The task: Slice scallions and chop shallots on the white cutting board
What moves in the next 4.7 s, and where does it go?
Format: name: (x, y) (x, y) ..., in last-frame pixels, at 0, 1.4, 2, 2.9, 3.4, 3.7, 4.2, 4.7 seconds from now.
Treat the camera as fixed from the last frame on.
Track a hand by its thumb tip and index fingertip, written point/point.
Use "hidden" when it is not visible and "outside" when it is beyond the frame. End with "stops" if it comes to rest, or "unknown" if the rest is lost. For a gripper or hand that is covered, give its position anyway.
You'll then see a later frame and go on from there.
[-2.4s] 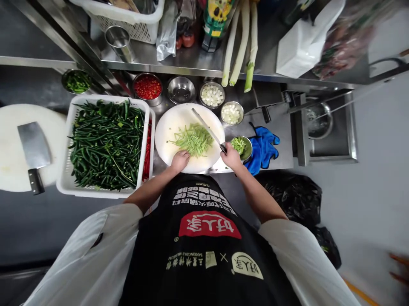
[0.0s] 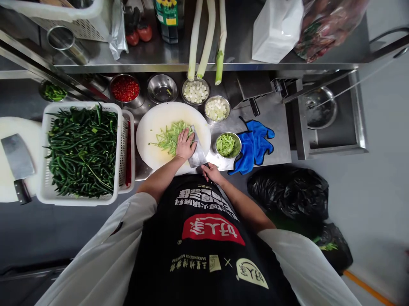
black-handled cleaver: (197, 156) (246, 165) (234, 160) (192, 150) (208, 159) (237, 166) (251, 160) (212, 154)
pile of sliced green strips: (174, 138) (170, 134) (170, 134) (171, 138) (196, 137) (228, 143) (167, 138) (167, 137)
left hand: (195, 142)/(194, 133) (231, 135)/(236, 135) (205, 127)/(204, 121) (188, 144)/(184, 135) (207, 148)/(205, 137) (236, 154)/(238, 146) (204, 131)/(204, 127) (179, 142)/(180, 138)
right hand: (201, 165)/(205, 169) (245, 182)/(249, 186) (237, 181)/(241, 187) (197, 166)/(202, 168) (212, 174)/(215, 176) (236, 182)/(238, 186) (249, 181)/(252, 187) (218, 173)/(222, 177)

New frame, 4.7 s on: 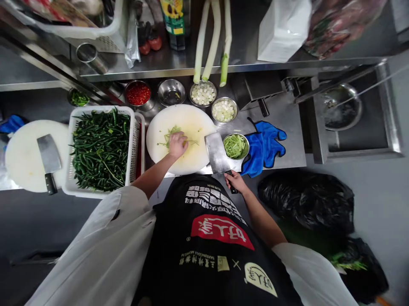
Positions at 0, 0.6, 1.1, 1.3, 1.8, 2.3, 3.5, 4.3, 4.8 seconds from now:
black-handled cleaver: (217, 155) (192, 144) (208, 149) (237, 156) (267, 156) (274, 165) (241, 154) (210, 147) (213, 147)
pile of sliced green strips: (174, 138) (184, 137) (202, 134) (233, 136) (233, 146) stops
left hand: (186, 142)/(187, 139) (190, 140)/(185, 130) (208, 137)/(205, 126) (237, 143)/(240, 135) (239, 134)/(242, 134) (239, 130)/(238, 129) (205, 130)/(208, 129) (177, 143)/(181, 142) (197, 136)/(201, 136)
right hand: (223, 173)/(228, 178) (196, 162)/(202, 164) (209, 165)/(213, 168) (233, 171)/(237, 176) (258, 176)/(259, 183) (266, 185)/(265, 193) (239, 175)/(242, 182) (214, 165)/(220, 171) (213, 166)/(218, 173)

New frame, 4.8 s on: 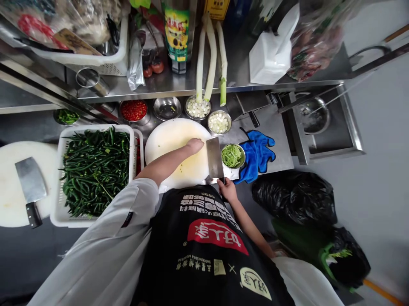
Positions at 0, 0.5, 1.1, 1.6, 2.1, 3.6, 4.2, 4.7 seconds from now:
black-handled cleaver: (215, 160) (203, 157) (190, 152) stops
pile of sliced green strips: (232, 156) (232, 156) (232, 156) (231, 155) (231, 156) hidden (167, 168) (172, 167)
steel bowl of sliced greens: (233, 156) (233, 156) (233, 156) (232, 156) (232, 156) hidden (168, 168) (172, 167)
steel bowl of chopped white scallion: (198, 107) (198, 107) (198, 107) (199, 106) (199, 105) (225, 111) stops
nearly empty steel bowl: (167, 108) (167, 108) (167, 108) (167, 108) (167, 108) (167, 108) (167, 108) (176, 108)
left hand: (197, 148)/(200, 148) (167, 108)/(165, 107) (194, 128)/(195, 128) (195, 111)/(195, 110) (191, 111)/(191, 109) (192, 142)/(190, 143) (158, 185)/(159, 188) (159, 186)/(159, 190)
right hand: (216, 179)/(221, 184) (214, 179)/(215, 177) (208, 167)/(209, 170) (226, 166)/(226, 168) (226, 166)/(226, 167) unknown

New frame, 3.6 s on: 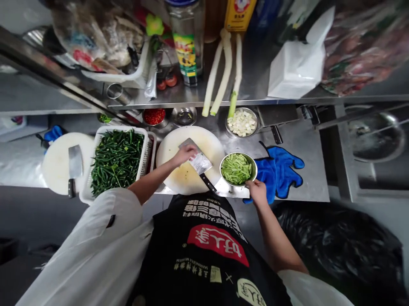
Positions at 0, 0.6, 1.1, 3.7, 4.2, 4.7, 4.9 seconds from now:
pile of sliced green strips: hidden (172, 171) (176, 171) (177, 110) stops
steel bowl of sliced greens: hidden (172, 172) (177, 172) (177, 113) stops
nearly empty steel bowl: (184, 116) (184, 116) (191, 116) (211, 118) stops
left hand: (199, 151)/(196, 151) (162, 186)/(162, 189) (162, 187)/(161, 191) (120, 180)/(118, 179) (109, 141)/(112, 140) (125, 133)/(126, 132) (121, 134)/(121, 132)

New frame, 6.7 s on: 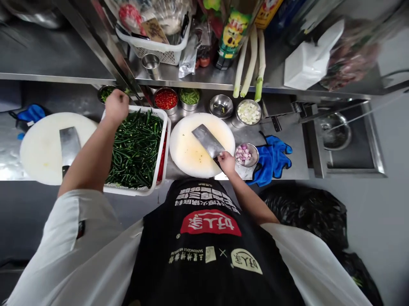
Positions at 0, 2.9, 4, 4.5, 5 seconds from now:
black-handled cleaver: (208, 143) (213, 151) (215, 157) stops
left hand: (125, 99)/(128, 100) (210, 106)/(211, 106) unknown
right hand: (219, 156)/(219, 156) (227, 172)/(226, 166) (229, 180)/(227, 174) (230, 179)/(228, 173) (228, 176)/(227, 169)

